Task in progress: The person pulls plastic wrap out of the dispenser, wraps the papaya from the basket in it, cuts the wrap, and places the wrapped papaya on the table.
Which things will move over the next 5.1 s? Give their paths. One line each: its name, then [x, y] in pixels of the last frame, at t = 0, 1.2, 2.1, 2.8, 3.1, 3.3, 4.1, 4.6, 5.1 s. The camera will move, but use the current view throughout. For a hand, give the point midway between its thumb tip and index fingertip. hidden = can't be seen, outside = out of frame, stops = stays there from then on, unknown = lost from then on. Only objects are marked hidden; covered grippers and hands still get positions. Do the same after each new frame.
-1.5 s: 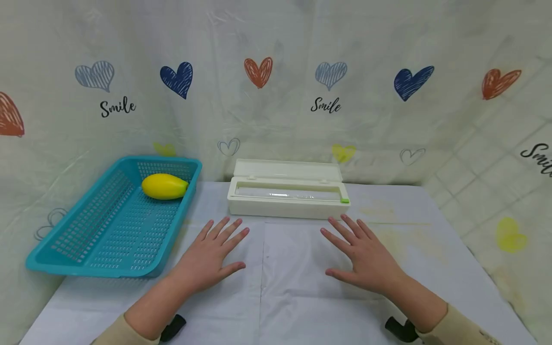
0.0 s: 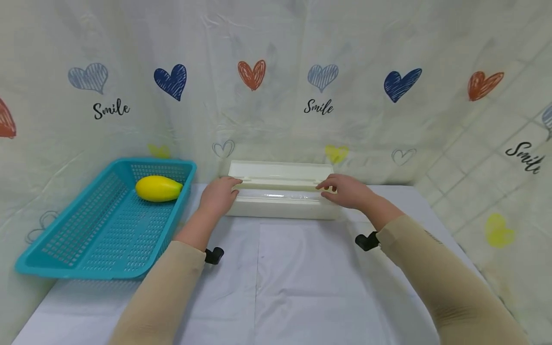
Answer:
clear plastic wrap sheet: [281, 196] [279, 194] [276, 192] [273, 190] [272, 190] [271, 188] [278, 189] stops
right hand: [327, 193] [327, 200] [320, 199] [307, 200] [307, 195] [308, 190] [326, 194] [329, 193] [330, 189]

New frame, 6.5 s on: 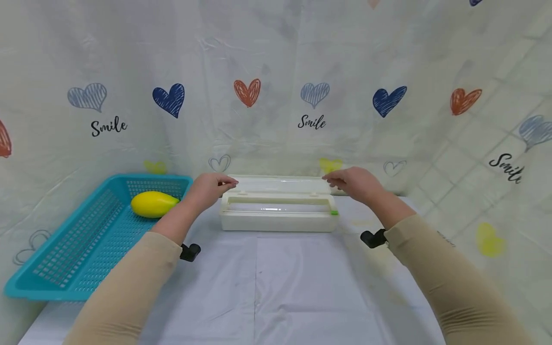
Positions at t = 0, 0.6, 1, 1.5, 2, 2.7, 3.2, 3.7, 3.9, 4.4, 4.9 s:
clear plastic wrap sheet: [279, 193] [280, 189] [280, 187] [281, 182] [281, 178] [282, 173] [284, 171] [286, 189] [287, 205] [284, 252] [282, 266]
left hand: [242, 186] [240, 179] [238, 173] [237, 164] [235, 155] [231, 144] [230, 142] [228, 181] [225, 207] [230, 281] [236, 308]
right hand: [337, 183] [341, 175] [343, 169] [346, 160] [349, 152] [354, 140] [360, 141] [369, 176] [369, 202] [357, 290] [349, 311]

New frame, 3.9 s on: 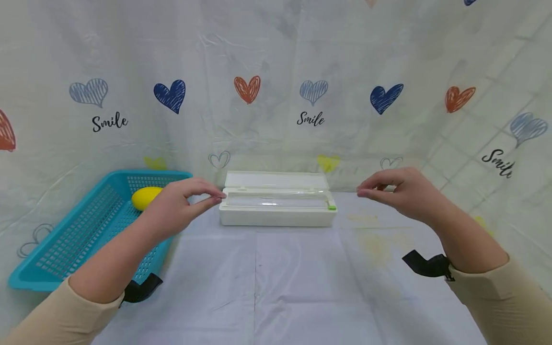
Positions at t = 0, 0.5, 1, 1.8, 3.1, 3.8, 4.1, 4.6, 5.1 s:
yellow papaya: [147, 197] [147, 197] [147, 197] [147, 197] [147, 197] [155, 199] [159, 199] stops
clear plastic wrap sheet: [286, 199] [284, 246] [282, 260] [281, 264] stops
left hand: [227, 201] [232, 273] [237, 299] [239, 300] [189, 194] [160, 198] [165, 200] [170, 202] [168, 204]
right hand: [367, 196] [354, 280] [347, 302] [338, 300] [342, 210] [340, 206] stops

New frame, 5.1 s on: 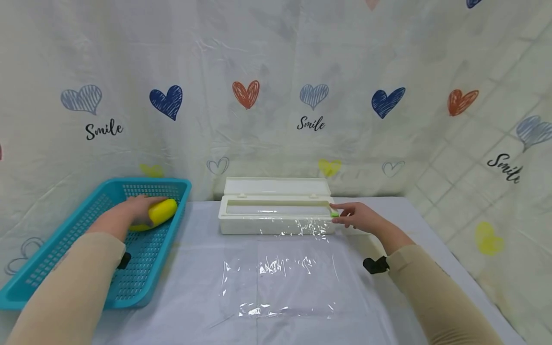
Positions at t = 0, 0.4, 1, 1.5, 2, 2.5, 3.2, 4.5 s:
yellow papaya: [157, 214] [148, 212] [146, 202] [195, 205] [253, 233] [282, 253] [285, 257] [281, 253]
left hand: [165, 212] [154, 210] [153, 199] [201, 204] [260, 233] [287, 253] [293, 256] [261, 293]
right hand: [339, 214] [338, 214] [339, 214] [339, 214] [339, 214] [339, 214] [339, 214] [336, 289]

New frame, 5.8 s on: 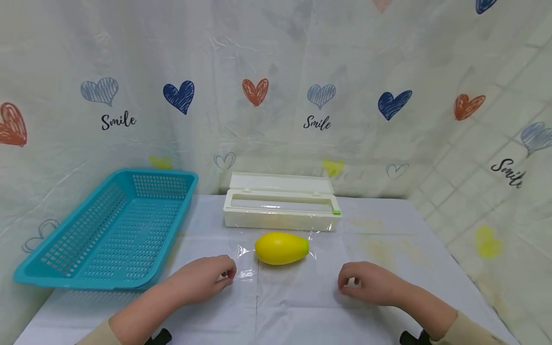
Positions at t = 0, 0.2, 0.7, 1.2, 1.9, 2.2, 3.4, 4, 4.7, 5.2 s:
yellow papaya: [281, 248] [281, 248] [281, 248] [281, 248] [281, 248] [281, 248] [286, 239] [285, 233] [288, 232] [288, 226]
clear plastic wrap sheet: [284, 266] [284, 260] [285, 246] [284, 240] [284, 239] [284, 240] [283, 238] [282, 234] [285, 234] [285, 228]
left hand: [238, 283] [238, 275] [242, 247] [242, 232] [246, 240] [247, 240] [283, 245] [285, 242] [286, 239] [287, 232]
right hand: [348, 293] [349, 284] [346, 251] [340, 234] [334, 242] [332, 243] [301, 245] [298, 238] stops

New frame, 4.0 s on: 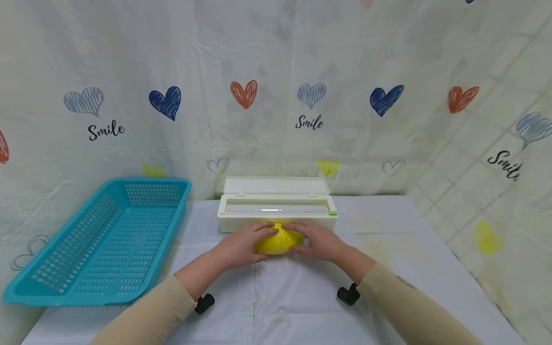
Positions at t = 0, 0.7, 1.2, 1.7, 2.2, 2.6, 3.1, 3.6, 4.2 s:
yellow papaya: [278, 239] [281, 238] [280, 233] [278, 229] [278, 225] [280, 225] [279, 221] [277, 218] [278, 211]
clear plastic wrap sheet: [278, 237] [281, 237] [280, 232] [278, 227] [278, 223] [279, 222] [279, 218] [277, 215] [277, 209]
left hand: [280, 246] [282, 243] [282, 235] [281, 227] [282, 225] [282, 227] [280, 221] [278, 217] [276, 211]
right hand: [294, 241] [295, 236] [295, 238] [289, 232] [289, 226] [289, 224] [294, 221] [289, 219] [290, 214]

